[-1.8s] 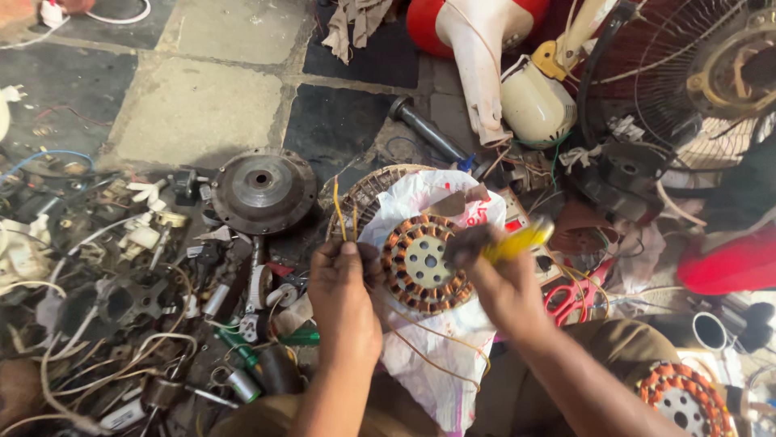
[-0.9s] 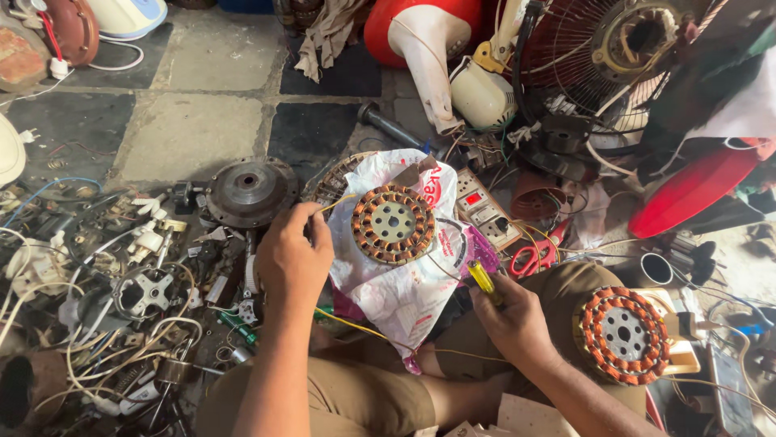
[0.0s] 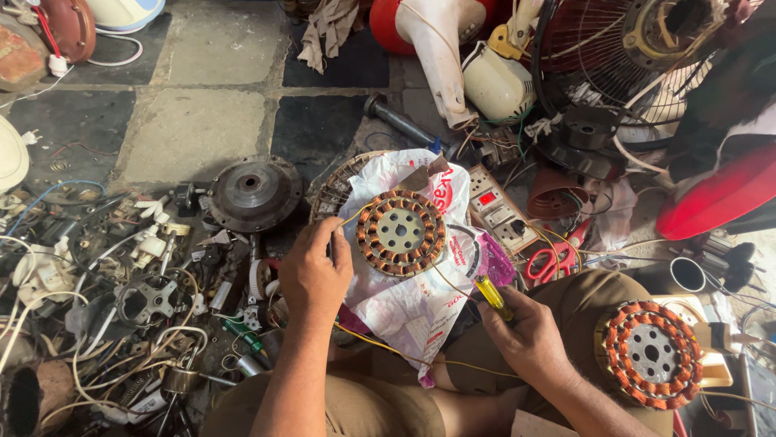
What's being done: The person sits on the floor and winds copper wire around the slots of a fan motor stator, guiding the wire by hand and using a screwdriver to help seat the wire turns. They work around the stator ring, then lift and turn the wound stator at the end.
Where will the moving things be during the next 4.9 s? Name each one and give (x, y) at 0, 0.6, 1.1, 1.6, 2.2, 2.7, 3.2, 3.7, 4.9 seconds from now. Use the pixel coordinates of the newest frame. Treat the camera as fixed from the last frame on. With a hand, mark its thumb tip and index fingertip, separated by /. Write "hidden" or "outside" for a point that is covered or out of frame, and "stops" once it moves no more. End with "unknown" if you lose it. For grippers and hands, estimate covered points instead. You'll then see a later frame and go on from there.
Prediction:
yellow-handled screwdriver: (491, 295) (498, 290) (493, 287) (496, 272) (504, 258) (502, 259) (502, 259) (501, 268) (498, 265)
thin yellow-brown lead wire: (456, 288) (460, 283) (458, 280) (461, 275) (467, 265) (466, 267) (464, 268) (462, 276) (462, 269)
right hand: (483, 311)/(483, 302) (486, 307)/(489, 297) (486, 299)/(485, 282) (492, 289)/(494, 284) (496, 275)/(496, 266) (495, 276)/(498, 274) (494, 278)/(498, 276) (493, 284)/(496, 273) (490, 279)/(491, 270)

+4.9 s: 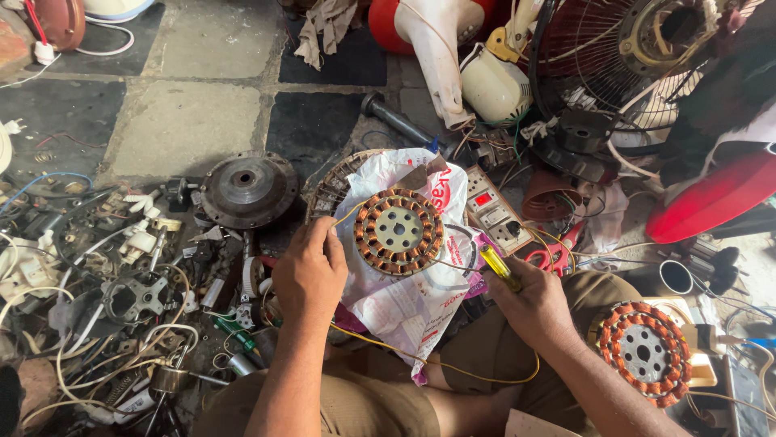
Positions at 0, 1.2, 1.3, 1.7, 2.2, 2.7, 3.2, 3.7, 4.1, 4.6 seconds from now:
yellow-handled screwdriver: (497, 265) (495, 267) (494, 266) (494, 266) (503, 267) (499, 270) (486, 277) stops
yellow lead wire: (343, 218) (368, 266) (368, 266) (369, 266) (369, 265) (370, 265) (343, 236) (343, 216) stops
thin yellow-brown lead wire: (461, 268) (459, 269) (458, 269) (459, 270) (462, 266) (460, 271) (448, 278) stops
left hand: (331, 231)/(330, 221) (354, 269)/(360, 259) (354, 270)/(359, 259) (353, 268)/(358, 258) (352, 269)/(358, 259) (353, 268)/(358, 258) (327, 246)/(329, 235) (329, 229)/(330, 216) stops
right hand: (489, 279)/(490, 270) (488, 282)/(490, 269) (487, 283)/(490, 270) (488, 282)/(490, 271) (490, 278)/(494, 266) (489, 283)/(492, 276) (477, 290)/(476, 273) stops

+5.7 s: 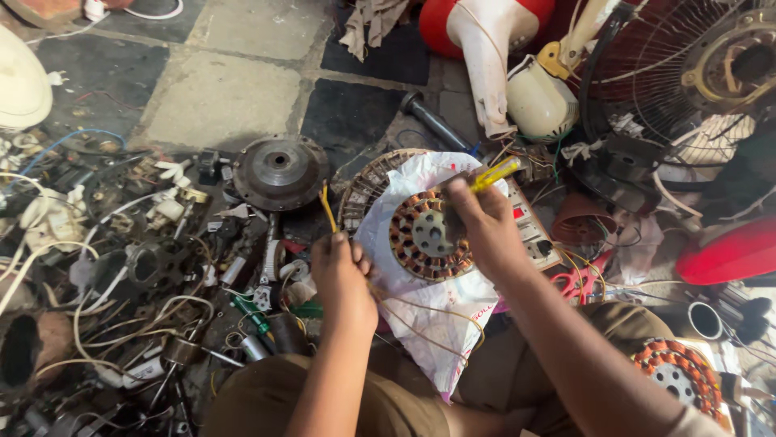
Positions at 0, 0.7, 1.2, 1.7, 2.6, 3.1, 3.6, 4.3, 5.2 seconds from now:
yellow-handled screwdriver: (491, 177) (451, 176) (446, 180) (449, 177) (417, 288) (520, 289) (537, 322) (517, 320) (462, 216)
yellow lead wire: (330, 216) (361, 196) (360, 198) (359, 198) (376, 239) (380, 229) (371, 230) stops
thin yellow-brown lead wire: (332, 218) (364, 194) (363, 195) (362, 196) (379, 243) (488, 266) (493, 295) (472, 309) (517, 333)
left hand: (341, 233)/(347, 236) (367, 215)/(375, 210) (367, 215)/(375, 207) (367, 215)/(376, 212) (381, 265)/(385, 259) (367, 244)/(362, 242) (357, 239)/(355, 238) stops
right hand: (455, 187)/(447, 202) (416, 195)/(425, 195) (412, 197)/(420, 194) (416, 194)/(425, 193) (405, 310)/(414, 283) (502, 296)/(495, 289) (517, 329)/(514, 322) (498, 334)/(498, 335) (473, 235)/(475, 219)

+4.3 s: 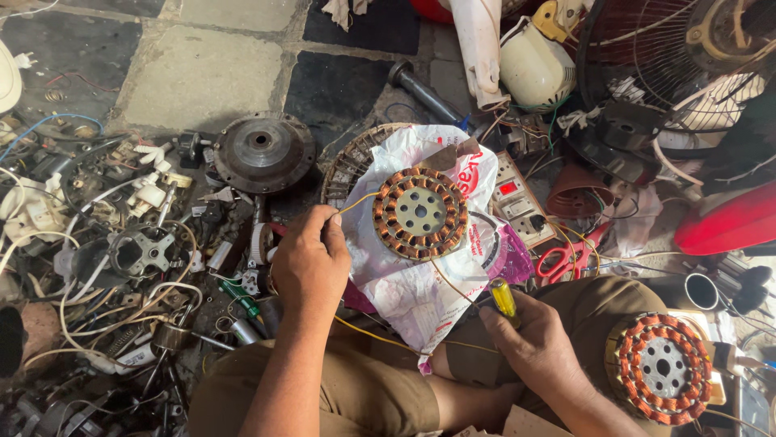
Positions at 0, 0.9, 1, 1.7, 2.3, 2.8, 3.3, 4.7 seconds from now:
yellow-handled screwdriver: (503, 299) (443, 192) (448, 189) (449, 187) (447, 185) (448, 185) (444, 189) (465, 148)
thin yellow-brown lead wire: (457, 289) (500, 313) (498, 312) (500, 309) (500, 310) (501, 308) (506, 306) (506, 286)
right hand: (484, 314)/(484, 315) (454, 213)/(456, 195) (458, 210)/(460, 190) (457, 208)/(463, 189) (457, 207)/(460, 190) (458, 204)/(461, 186) (459, 209)/(464, 190) (464, 167)/(469, 151)

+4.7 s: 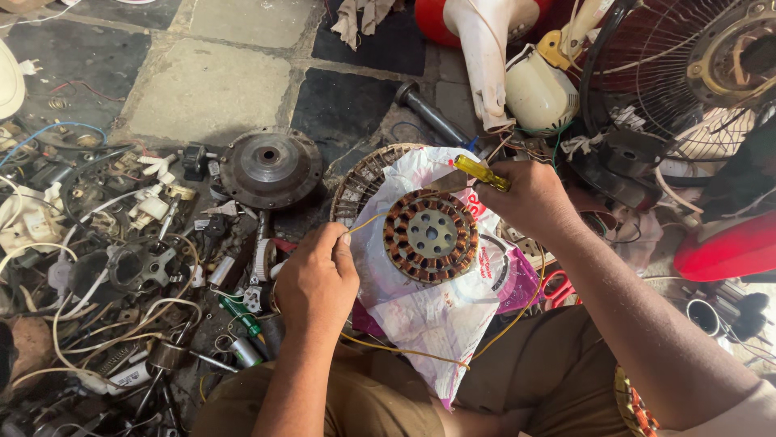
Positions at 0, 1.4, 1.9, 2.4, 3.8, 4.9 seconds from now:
yellow-handled screwdriver: (481, 174) (481, 173) (483, 178) (523, 314) (516, 326) (531, 323)
yellow lead wire: (359, 226) (357, 229) (359, 229) (365, 239) stops
thin yellow-brown lead wire: (521, 313) (524, 310) (526, 313) (503, 277) (475, 306) (487, 301)
left hand: (343, 236)/(341, 232) (342, 240)/(340, 236) (344, 241)/(340, 238) (348, 250)/(344, 249) (354, 258)/(349, 255) (361, 265)/(362, 269)
right hand: (480, 192)/(485, 176) (482, 192)/(485, 172) (484, 199)/(487, 177) (517, 327)/(516, 311) (513, 341)/(512, 316) (510, 329)/(512, 321)

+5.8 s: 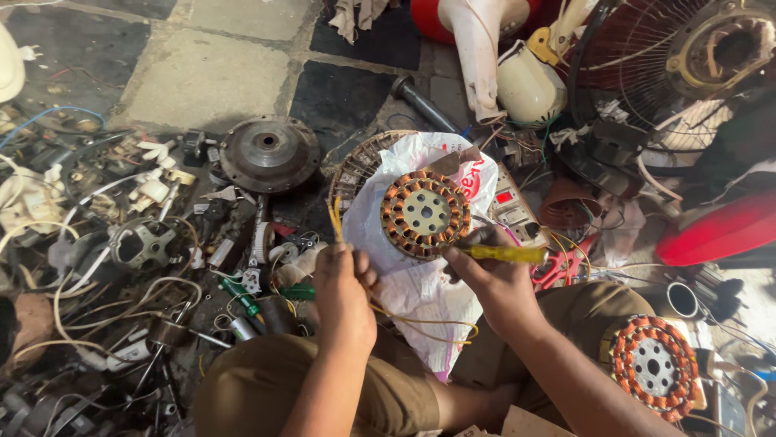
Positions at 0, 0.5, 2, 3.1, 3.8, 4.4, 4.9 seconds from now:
yellow-handled screwdriver: (500, 254) (453, 229) (447, 226) (541, 300) (546, 304) (529, 302) (528, 305)
yellow lead wire: (335, 225) (348, 221) (351, 221) (360, 217) (371, 234) stops
thin yellow-brown lead wire: (339, 223) (351, 219) (354, 218) (499, 246) (481, 265) (470, 267) (469, 268)
left hand: (343, 246)/(351, 251) (350, 240)/(360, 237) (353, 240)/(361, 238) (344, 237)/(343, 228) (356, 243)/(352, 236) stops
right hand: (457, 255)/(463, 252) (409, 227)/(415, 218) (402, 228)/(407, 219) (521, 290)/(512, 263) (525, 287)/(515, 271) (510, 290)/(503, 271) (511, 294)/(502, 273)

